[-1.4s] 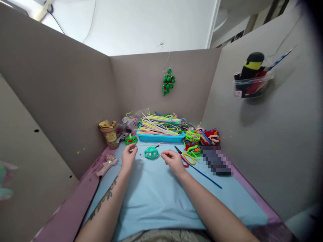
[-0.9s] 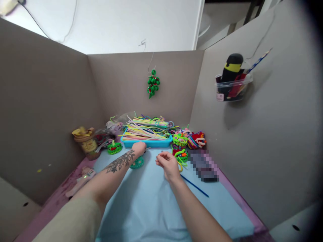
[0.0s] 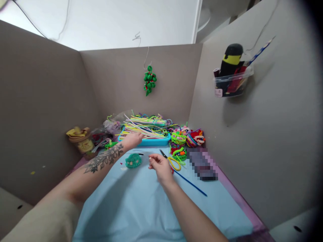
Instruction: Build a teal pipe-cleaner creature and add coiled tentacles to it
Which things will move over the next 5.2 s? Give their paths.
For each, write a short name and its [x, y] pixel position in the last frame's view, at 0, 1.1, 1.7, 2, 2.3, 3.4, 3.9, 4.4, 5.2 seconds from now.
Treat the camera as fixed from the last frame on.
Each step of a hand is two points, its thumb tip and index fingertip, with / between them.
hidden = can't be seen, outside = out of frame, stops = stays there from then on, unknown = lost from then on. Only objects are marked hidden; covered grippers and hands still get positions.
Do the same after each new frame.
short cream pipe-cleaner piece: [150, 158] [136, 168] [136, 170] [136, 169] [137, 169] [134, 168] [135, 170] [136, 170] [133, 171]
left hand: [140, 139]/[142, 139] [134, 169]/[137, 168] [137, 172]/[139, 173] [136, 170]/[139, 173] [136, 171]/[139, 170] [133, 167]/[135, 170] [135, 170]/[136, 174] [136, 171]/[137, 173] [133, 169]/[133, 176]
right hand: [150, 158]/[149, 157] [139, 169]/[139, 168] [137, 173]/[133, 171] [138, 171]/[134, 170] [140, 169]/[137, 170] [137, 170]/[133, 166] [137, 171]/[134, 170] [138, 170]/[136, 171] [136, 173]/[130, 172]

